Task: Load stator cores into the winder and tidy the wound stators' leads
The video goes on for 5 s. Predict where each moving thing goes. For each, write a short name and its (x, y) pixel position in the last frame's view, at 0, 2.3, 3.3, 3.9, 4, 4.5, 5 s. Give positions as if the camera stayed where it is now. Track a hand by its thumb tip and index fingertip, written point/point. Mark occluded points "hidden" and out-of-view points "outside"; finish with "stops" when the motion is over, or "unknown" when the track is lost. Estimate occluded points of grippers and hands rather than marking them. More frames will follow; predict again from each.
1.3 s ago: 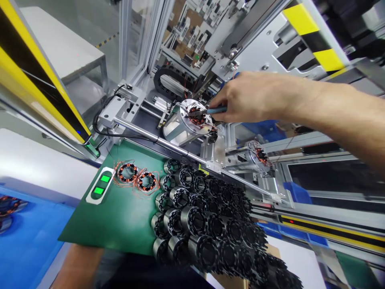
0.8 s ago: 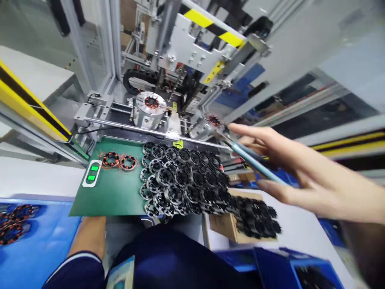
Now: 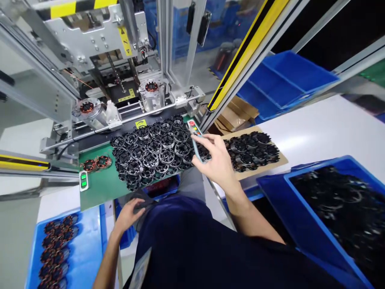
copper-wound stator: (87, 108) (77, 171) (91, 181) stops
copper-wound stator: (152, 87) hidden (99, 179) (109, 173) stops
left hand: (144, 208)/(144, 203) (87, 177)/(78, 182) (87, 196)/(84, 186) (169, 165)/(167, 157) (171, 163)/(168, 158) stops

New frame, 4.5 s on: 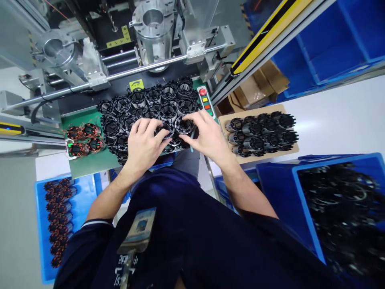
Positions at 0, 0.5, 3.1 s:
left hand: (171, 136)/(167, 133) (172, 136)/(167, 135) (127, 180)/(123, 173)
right hand: (181, 134)/(180, 120) (177, 136)/(182, 121) (258, 139)/(254, 134)

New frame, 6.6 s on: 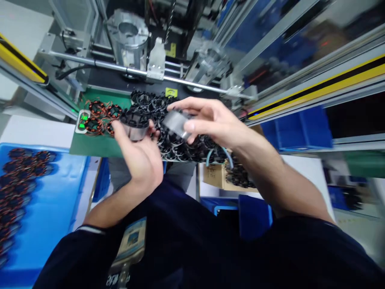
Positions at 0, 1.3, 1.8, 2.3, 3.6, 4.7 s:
unwound steel and black stator core: (177, 124) hidden (221, 47) (214, 54) stops
unwound steel and black stator core: (135, 127) (121, 125) (108, 130) (106, 124) (107, 134) (129, 20)
left hand: (107, 121)/(135, 118) (90, 111)/(141, 125) (85, 119)/(129, 127) (100, 118)/(130, 125) (135, 147)/(104, 132) (91, 133)/(80, 131)

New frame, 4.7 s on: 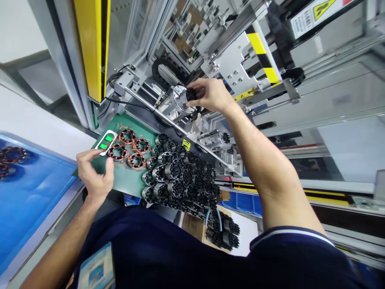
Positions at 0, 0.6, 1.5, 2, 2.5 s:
copper-wound stator: (117, 153) (117, 153) (117, 153) (113, 151) (77, 170)
left hand: (111, 160)/(100, 153) (112, 162)/(102, 155) (100, 166)/(88, 153) (121, 154)/(103, 137) (82, 157)/(85, 150)
right hand: (184, 106)/(186, 90) (183, 75)/(182, 67) (255, 84)/(227, 86) (228, 114)/(221, 114) (235, 200)/(227, 192)

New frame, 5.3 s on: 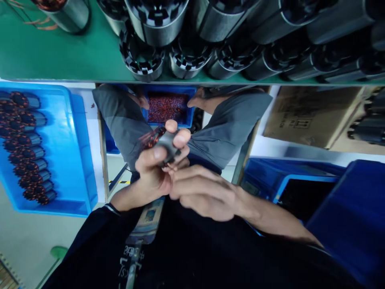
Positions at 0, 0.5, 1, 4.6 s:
copper-wound stator: (164, 147) (174, 149) hidden (189, 167)
left hand: (165, 142)/(167, 130) (192, 173)/(183, 133) unknown

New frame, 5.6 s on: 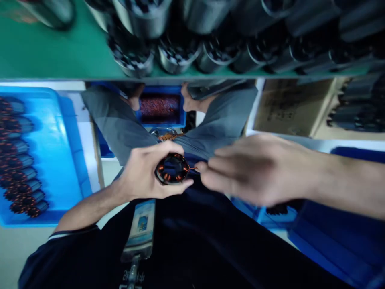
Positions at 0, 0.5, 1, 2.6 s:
copper-wound stator: (173, 169) (91, 161) (28, 97) (56, 1)
copper-wound stator: (53, 10) outside (92, 212) hidden
left hand: (189, 185)/(186, 165) (81, 157)/(110, 147) (67, 103)/(26, 76) unknown
right hand: (195, 179)/(224, 184) (31, 22)/(36, 18) (112, 224)/(125, 210) (198, 168)/(191, 161)

